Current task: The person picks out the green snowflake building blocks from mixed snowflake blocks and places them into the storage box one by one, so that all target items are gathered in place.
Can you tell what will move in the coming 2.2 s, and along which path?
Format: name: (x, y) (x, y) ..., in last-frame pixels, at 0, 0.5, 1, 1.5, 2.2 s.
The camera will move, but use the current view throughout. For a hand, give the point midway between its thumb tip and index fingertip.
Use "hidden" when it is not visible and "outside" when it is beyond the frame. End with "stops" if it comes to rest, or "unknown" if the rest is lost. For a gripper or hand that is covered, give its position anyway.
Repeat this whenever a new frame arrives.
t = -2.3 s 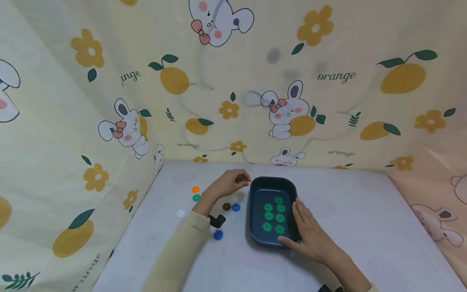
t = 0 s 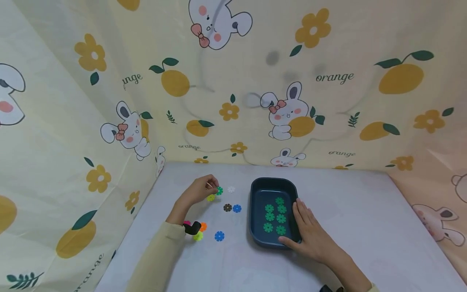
green snowflake block: (220, 191) (248, 189) (267, 191) (273, 198) (270, 199)
left hand: (223, 189) (252, 187) (272, 188) (277, 193) (275, 195)

